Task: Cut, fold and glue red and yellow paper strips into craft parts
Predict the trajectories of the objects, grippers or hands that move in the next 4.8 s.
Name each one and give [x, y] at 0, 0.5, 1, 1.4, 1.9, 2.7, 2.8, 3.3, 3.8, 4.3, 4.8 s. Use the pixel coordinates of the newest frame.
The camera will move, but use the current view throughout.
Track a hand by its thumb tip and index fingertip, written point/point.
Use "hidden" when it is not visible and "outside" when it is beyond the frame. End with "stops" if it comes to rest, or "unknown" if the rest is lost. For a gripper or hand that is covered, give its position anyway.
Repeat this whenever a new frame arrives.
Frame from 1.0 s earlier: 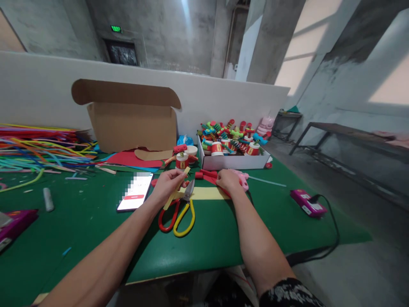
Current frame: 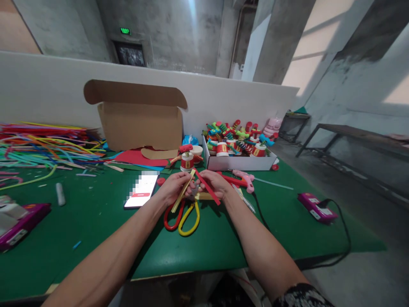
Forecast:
red paper strip: [208, 188] [209, 185] [208, 181] [205, 183] [203, 183] [208, 192] [209, 193] [212, 199] stops
left hand: [194, 176]/[192, 180] [192, 173]/[190, 177] [188, 169]/[186, 173] [195, 173]/[192, 176] [198, 174]/[193, 176] [194, 171]/[192, 175] [191, 169]/[189, 173] [193, 170]/[190, 174] [195, 171]/[191, 176] stops
right hand: [199, 174]/[199, 177] [202, 165]/[198, 173] [199, 166]/[202, 173] [195, 171]/[196, 175] [194, 172]/[195, 174] [199, 170]/[200, 173] [206, 171]/[207, 175] [232, 179]/[232, 179] [242, 177]/[246, 177] [243, 180]/[248, 176] [242, 183]/[246, 173]

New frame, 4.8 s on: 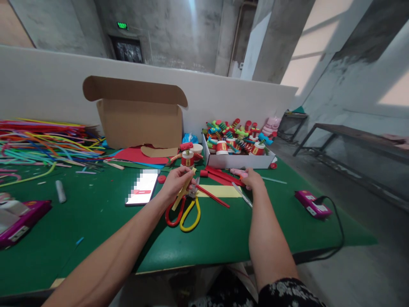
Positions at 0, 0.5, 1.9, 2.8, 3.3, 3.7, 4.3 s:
pink hot glue gun: [242, 174] [225, 154] [204, 158] stops
left hand: [198, 170]/[193, 175] [195, 168]/[191, 173] [184, 166]/[184, 169] stops
right hand: [242, 181]/[245, 172] [227, 163]/[232, 155] [204, 166]/[204, 163] [204, 167]/[205, 167] stops

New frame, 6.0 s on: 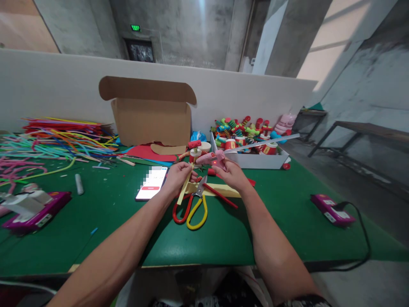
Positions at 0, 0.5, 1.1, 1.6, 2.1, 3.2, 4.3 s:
red paper strip: [221, 195] [221, 195] [221, 195] [221, 195] [221, 195] [224, 204] [213, 183]
pink hot glue gun: [213, 158] [213, 159] [222, 157] [245, 164] hidden [255, 176] [255, 176]
left hand: [196, 164]/[193, 169] [196, 165]/[193, 169] [196, 165]/[196, 167] [197, 166]/[198, 168] [200, 168]/[199, 170] [201, 169]/[198, 172] [203, 169]/[201, 172]
right hand: [213, 166]/[214, 166] [212, 167]/[214, 167] [219, 161]/[219, 164] [244, 165]/[248, 174] unknown

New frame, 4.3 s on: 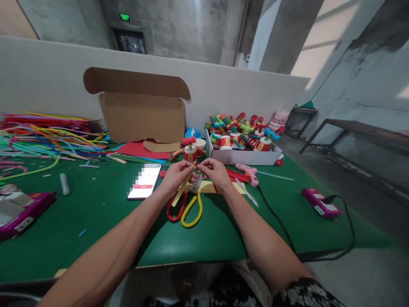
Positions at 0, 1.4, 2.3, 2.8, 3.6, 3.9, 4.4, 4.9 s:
yellow paper strip: [182, 187] [183, 189] [186, 187] [188, 192] [205, 184] [209, 185] [206, 156] [212, 160]
red paper strip: [208, 180] [207, 179] [202, 162] [202, 166] [214, 152] [211, 152] [182, 136] [189, 141]
left hand: [198, 165]/[195, 169] [202, 168]/[198, 170] [200, 165]/[198, 169] [198, 170]/[197, 172] [197, 163]/[194, 166] [194, 162]/[194, 165] [187, 157]/[184, 160] [195, 161]/[191, 165]
right hand: [195, 166]/[200, 167] [196, 166]/[199, 167] [198, 166]/[199, 166] [198, 171]/[198, 171] [195, 164]/[197, 168] [195, 167]/[197, 169] [212, 159]/[212, 162] [196, 165]/[195, 167]

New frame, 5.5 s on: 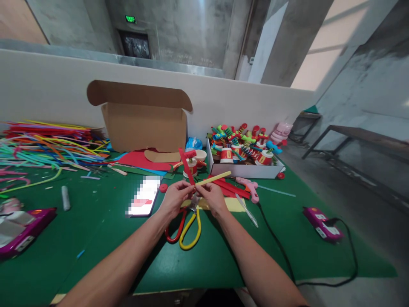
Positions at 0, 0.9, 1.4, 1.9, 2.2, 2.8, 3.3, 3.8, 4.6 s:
yellow paper strip: [213, 178] [212, 177] [211, 180] [180, 197] [179, 198] [175, 185] [178, 179] [183, 170] [188, 168]
red paper strip: [187, 167] [185, 166] [188, 166] [189, 166] [190, 165] [197, 163] [203, 167] [210, 172] [213, 179]
right hand: [195, 185]/[195, 188] [195, 186]/[194, 187] [196, 186]/[195, 188] [194, 186]/[196, 187] [196, 185]/[197, 186] [197, 182]/[197, 185] [196, 185]/[198, 187] [196, 184]/[199, 186] [205, 177]/[206, 181]

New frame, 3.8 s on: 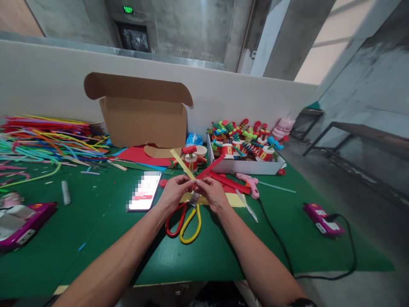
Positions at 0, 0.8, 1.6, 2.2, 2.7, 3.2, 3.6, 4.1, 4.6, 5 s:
yellow paper strip: [183, 165] [188, 163] [189, 162] [191, 162] [192, 162] [194, 163] [190, 162] [195, 159] [201, 162] [204, 163]
red paper strip: [211, 167] [214, 175] [215, 174] [185, 187] [216, 182] [196, 204] [205, 191] [180, 191] [174, 179] [176, 175]
right hand: [197, 180]/[199, 182] [205, 173]/[206, 176] [197, 182]/[197, 183] [197, 181]/[197, 181] [198, 179]/[199, 180] [197, 180]/[198, 181] [196, 179]/[196, 180] [198, 178]/[199, 179] stops

